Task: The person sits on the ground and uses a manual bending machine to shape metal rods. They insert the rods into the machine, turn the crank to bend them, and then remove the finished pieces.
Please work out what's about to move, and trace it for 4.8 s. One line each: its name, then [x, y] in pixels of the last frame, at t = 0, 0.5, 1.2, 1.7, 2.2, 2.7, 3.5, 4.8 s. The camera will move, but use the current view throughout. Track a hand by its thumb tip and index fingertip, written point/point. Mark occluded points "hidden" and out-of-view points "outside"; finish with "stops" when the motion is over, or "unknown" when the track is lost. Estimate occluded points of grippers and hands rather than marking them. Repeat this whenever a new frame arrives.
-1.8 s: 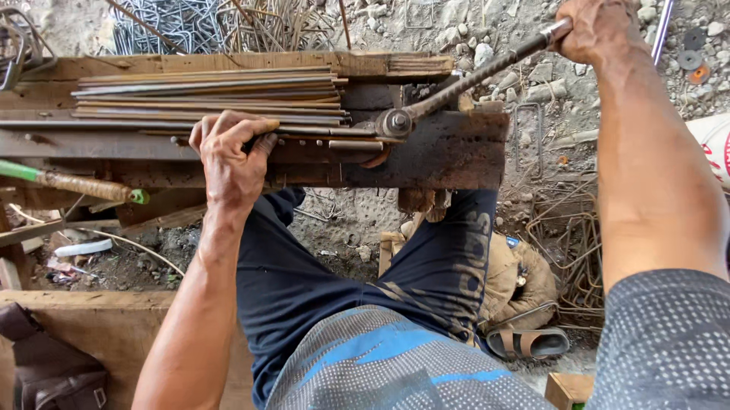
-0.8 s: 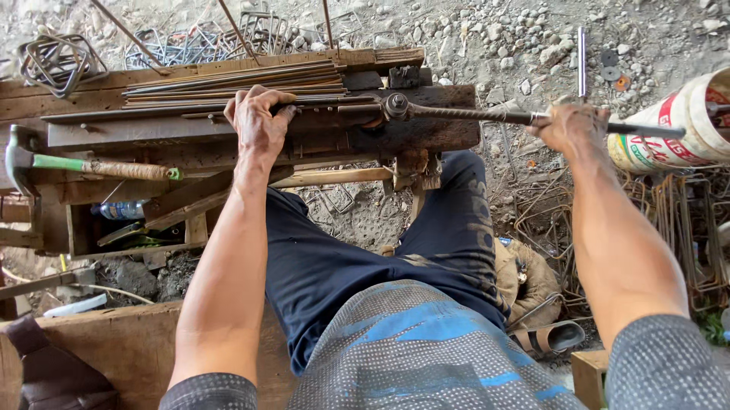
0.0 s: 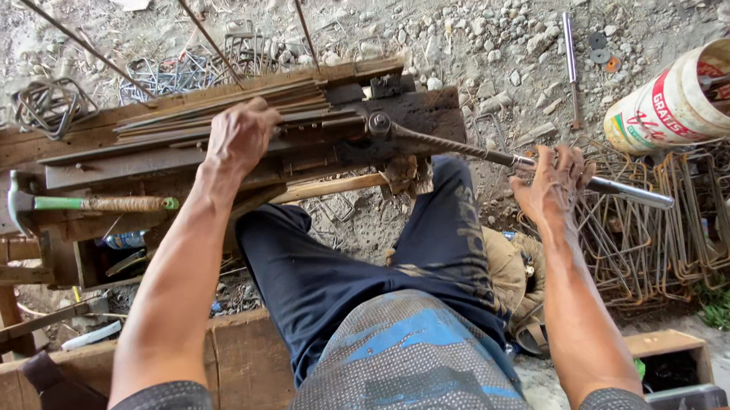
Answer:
long metal bender lever handle: [520, 163] [519, 104] [467, 17] [467, 17] [467, 17] [467, 17] [467, 17] [464, 36]
thin steel stirrup rod: [268, 131] [267, 126] [416, 129] [462, 105] [415, 115] [388, 112] [393, 114] [401, 109]
left hand: [271, 127]/[273, 129] [269, 126]/[268, 132] [405, 155]/[407, 148] [356, 180]/[362, 174] [304, 156]/[306, 143] [318, 139]/[313, 118] [326, 142]/[323, 124] [322, 141]/[320, 122]
right hand: [517, 177]/[537, 147] [507, 131]/[529, 90] [436, 172]/[426, 170] [487, 141]/[482, 139] [481, 127]/[477, 128] [454, 103]/[450, 107] [442, 110]/[441, 111] [460, 62]/[478, 48]

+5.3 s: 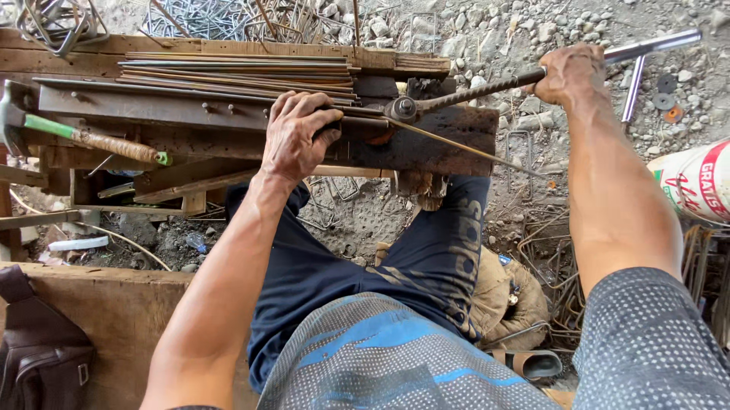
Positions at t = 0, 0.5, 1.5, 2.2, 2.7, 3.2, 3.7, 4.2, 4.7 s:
long metal bender lever handle: [543, 73] [549, 186] [543, 198] [546, 193] [548, 194] [548, 191] [530, 194] [523, 167] [496, 59]
thin steel stirrup rod: [439, 139] [402, 189] [384, 187] [385, 191] [336, 193] [341, 194] [348, 160] [353, 146] [381, 154]
left hand: [340, 134]/[341, 113] [351, 184]/[349, 165] [382, 252]/[390, 245] [392, 250]/[403, 221] [340, 272]/[355, 242] [344, 271]/[359, 248] [367, 267]/[369, 233] [346, 219]/[354, 206] [337, 199]/[335, 171]
right hand: [531, 68]/[544, 81] [526, 178]/[551, 185] [533, 187]/[546, 196] [536, 186]/[547, 194] [535, 185]/[545, 191] [531, 181]/[544, 183] [463, 190]/[475, 171] [393, 201]/[391, 204] [436, 166]/[435, 164]

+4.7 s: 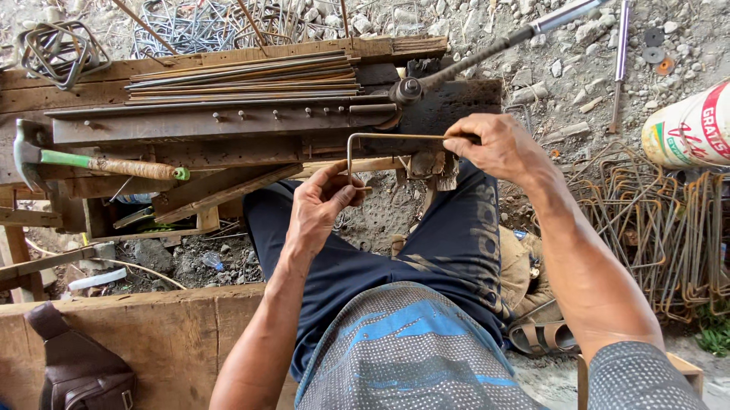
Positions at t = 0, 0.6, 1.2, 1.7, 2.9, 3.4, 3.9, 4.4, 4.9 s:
long metal bender lever handle: [534, 28] [534, 28] [534, 28] [534, 28] [527, 23] [563, 105] [560, 191] [564, 201] [570, 165]
thin steel stirrup rod: [394, 137] [388, 103] [392, 103] [388, 105] [394, 105] [403, 119] stops
left hand: [356, 187]/[350, 161] [355, 153]/[347, 126] [363, 155]/[343, 96] [362, 161]/[349, 105] [355, 165]/[346, 109] [361, 161]/[349, 106] [362, 159]/[351, 105] [360, 162]/[345, 97] [386, 198]/[388, 186]
right hand: [449, 142]/[447, 141] [442, 106]/[444, 108] [440, 104]/[443, 106] [444, 101]/[444, 103] [511, 48]/[535, 46] [533, 108]/[565, 112] [531, 179]/[557, 184] [540, 183]/[552, 183] [542, 157]/[555, 158]

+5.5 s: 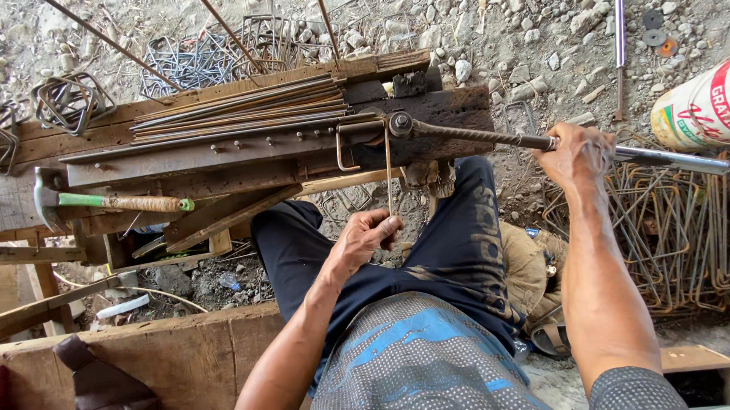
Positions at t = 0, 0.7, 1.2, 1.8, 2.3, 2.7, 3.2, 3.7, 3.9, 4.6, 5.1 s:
long metal bender lever handle: [553, 143] [554, 139] [553, 140] [556, 136] [538, 83] [487, 12] stops
thin steel stirrup rod: [386, 131] [385, 124] [382, 122] [333, 151] [346, 141] [357, 112] [349, 112] [348, 115] [356, 129] [369, 134] [370, 127]
left hand: [402, 218]/[406, 230] [405, 210]/[405, 226] [388, 171]/[387, 195] [367, 228]/[372, 249] [383, 219]/[390, 226] [324, 118]/[335, 110] [315, 107]/[327, 119] [316, 110]/[325, 121] [323, 131]/[331, 132] [327, 137]/[333, 135] [325, 140]/[330, 124]
right hand: [530, 149]/[550, 143] [533, 142]/[549, 140] [533, 144]/[549, 141] [511, 148]/[537, 109] [368, 184]/[362, 173] [388, 111]/[381, 112] [360, 105]/[394, 124] [364, 117]/[389, 129] [385, 129]/[397, 123] [407, 132]/[412, 134] [409, 124]/[410, 121]

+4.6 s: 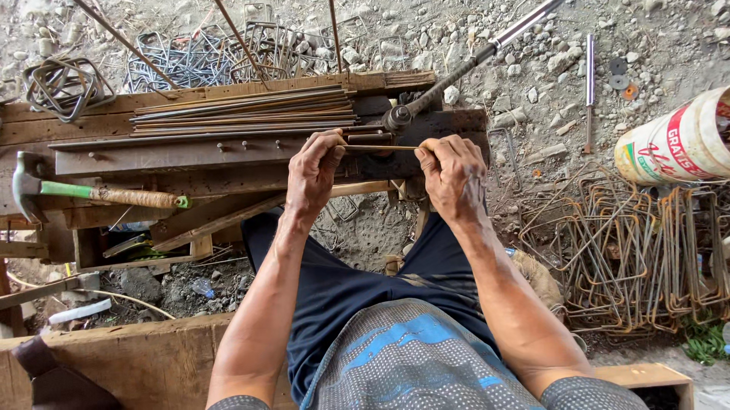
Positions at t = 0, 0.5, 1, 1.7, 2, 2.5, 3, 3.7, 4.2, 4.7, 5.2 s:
long metal bender lever handle: [495, 46] [495, 46] [495, 46] [495, 46] [495, 46] [495, 46] [495, 46] [478, 54] [538, 138] [535, 203] [541, 191]
thin steel stirrup rod: [380, 147] [381, 140] [368, 126] [371, 152] [373, 155] [376, 149] stops
left hand: [341, 147]/[347, 145] [339, 149]/[345, 134] [344, 161]/[342, 126] [341, 171]/[326, 149] [343, 166]/[335, 147] [340, 142]/[343, 138] [345, 145]/[344, 141] [389, 194]/[398, 191] [393, 192]/[403, 196] [387, 190]/[399, 193] [397, 209]/[404, 210]
right hand: [418, 147]/[422, 150] [421, 140]/[421, 138] [440, 125]/[442, 129] [425, 184]/[417, 187] [409, 209]/[406, 191] [404, 179]/[393, 164] [397, 177]/[386, 171] [484, 101]/[462, 50] [525, 155]/[542, 148] [528, 212]/[544, 229] [529, 195]/[551, 209]

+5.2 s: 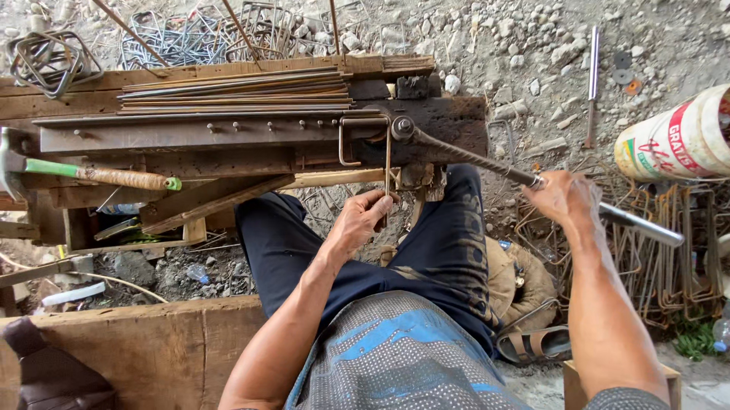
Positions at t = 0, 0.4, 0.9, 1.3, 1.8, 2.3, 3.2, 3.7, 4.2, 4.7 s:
long metal bender lever handle: [537, 182] [539, 175] [538, 172] [536, 175] [539, 147] [514, 61] [502, 47] [503, 48] [525, 87] [541, 170]
thin steel stirrup rod: [371, 134] [371, 135] [360, 104] [357, 117] [359, 120] [358, 124] [356, 125] [357, 125] [363, 130] [364, 136]
left hand: [391, 198]/[398, 199] [348, 186]/[343, 170] [341, 99]/[345, 94] [370, 165]/[377, 137] [383, 168]/[382, 141] [376, 168]/[387, 144] [373, 170]/[386, 146] [380, 168]/[376, 172] stops
right hand: [525, 187]/[546, 202] [519, 180]/[536, 185] [521, 177]/[535, 185] [520, 179]/[537, 185] [529, 142]/[546, 155] [508, 74]/[518, 73] [503, 66]/[506, 53] [501, 62]/[505, 50] [519, 90]/[528, 90] [521, 175]/[541, 179]

